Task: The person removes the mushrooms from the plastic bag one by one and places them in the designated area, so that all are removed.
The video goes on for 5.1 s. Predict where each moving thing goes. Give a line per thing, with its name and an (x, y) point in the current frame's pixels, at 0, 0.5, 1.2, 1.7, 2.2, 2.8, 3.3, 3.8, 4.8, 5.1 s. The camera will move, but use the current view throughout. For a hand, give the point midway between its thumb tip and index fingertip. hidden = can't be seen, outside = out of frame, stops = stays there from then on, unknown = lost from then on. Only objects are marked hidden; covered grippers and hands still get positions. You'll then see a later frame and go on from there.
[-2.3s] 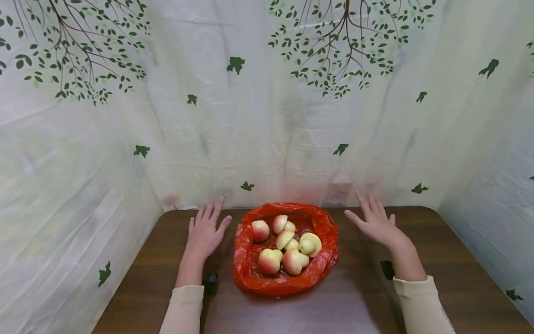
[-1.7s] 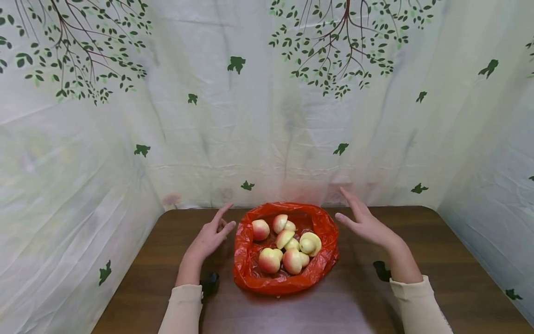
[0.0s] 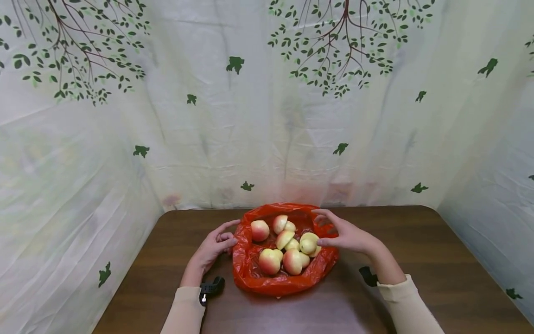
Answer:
pale yellow toy mushroom: (310, 245) (310, 245) (309, 243) (309, 244) (310, 244) (310, 242) (311, 240) (313, 236) (327, 224) (331, 220)
right hand: (307, 226) (303, 234) (300, 240) (299, 241) (299, 242) (301, 239) (302, 236) (305, 232) (320, 219) (325, 215)

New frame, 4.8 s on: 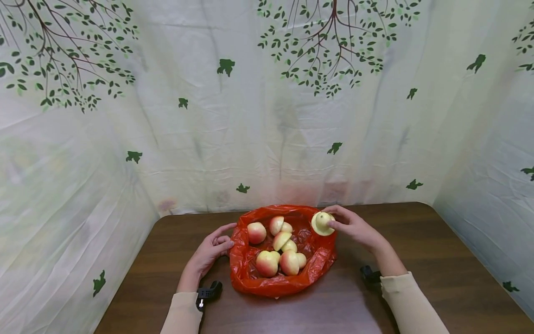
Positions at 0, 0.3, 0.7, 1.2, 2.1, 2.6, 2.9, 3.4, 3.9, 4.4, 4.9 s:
pale yellow toy mushroom: (323, 224) (326, 220) (333, 215) (337, 212) (345, 211) (348, 211) stops
right hand: (316, 219) (320, 215) (328, 210) (332, 208) (339, 205) (343, 206) (343, 207) stops

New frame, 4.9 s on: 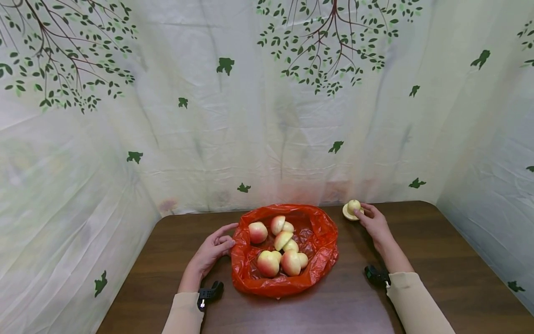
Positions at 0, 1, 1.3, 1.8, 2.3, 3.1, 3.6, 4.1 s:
right hand: (349, 207) (355, 202) (357, 200) (355, 193) (352, 189) (339, 190) (329, 195) (320, 201)

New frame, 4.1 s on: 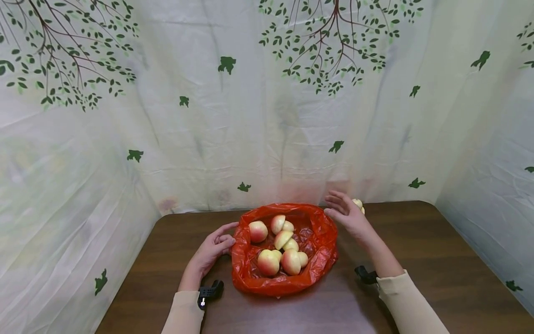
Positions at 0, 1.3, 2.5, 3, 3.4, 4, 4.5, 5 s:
right hand: (320, 201) (305, 213) (295, 223) (294, 224) (292, 227) (289, 231) (288, 233) (286, 235)

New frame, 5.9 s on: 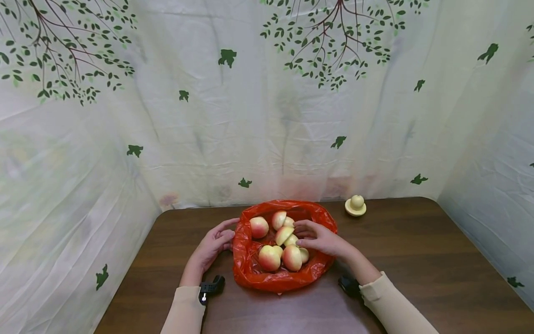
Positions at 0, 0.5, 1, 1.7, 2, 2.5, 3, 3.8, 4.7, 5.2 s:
red-capped yellow toy mushroom: (287, 238) (287, 238) (287, 238) (283, 238) (283, 237) (282, 238) (282, 239) (282, 238) (287, 232) (294, 225)
right hand: (287, 234) (286, 236) (284, 236) (280, 234) (278, 233) (276, 234) (275, 235) (276, 235) (280, 227) (287, 220)

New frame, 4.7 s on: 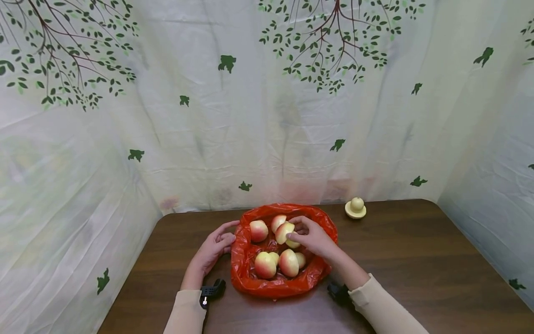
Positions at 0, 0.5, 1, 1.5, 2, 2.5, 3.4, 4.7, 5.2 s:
red-capped yellow toy mushroom: (287, 235) (293, 227) (302, 220) (314, 212) (327, 204) (340, 198) (362, 193) (377, 197) (378, 202)
right hand: (280, 229) (287, 223) (296, 214) (307, 207) (322, 198) (336, 192) (358, 186) (373, 191) (375, 195)

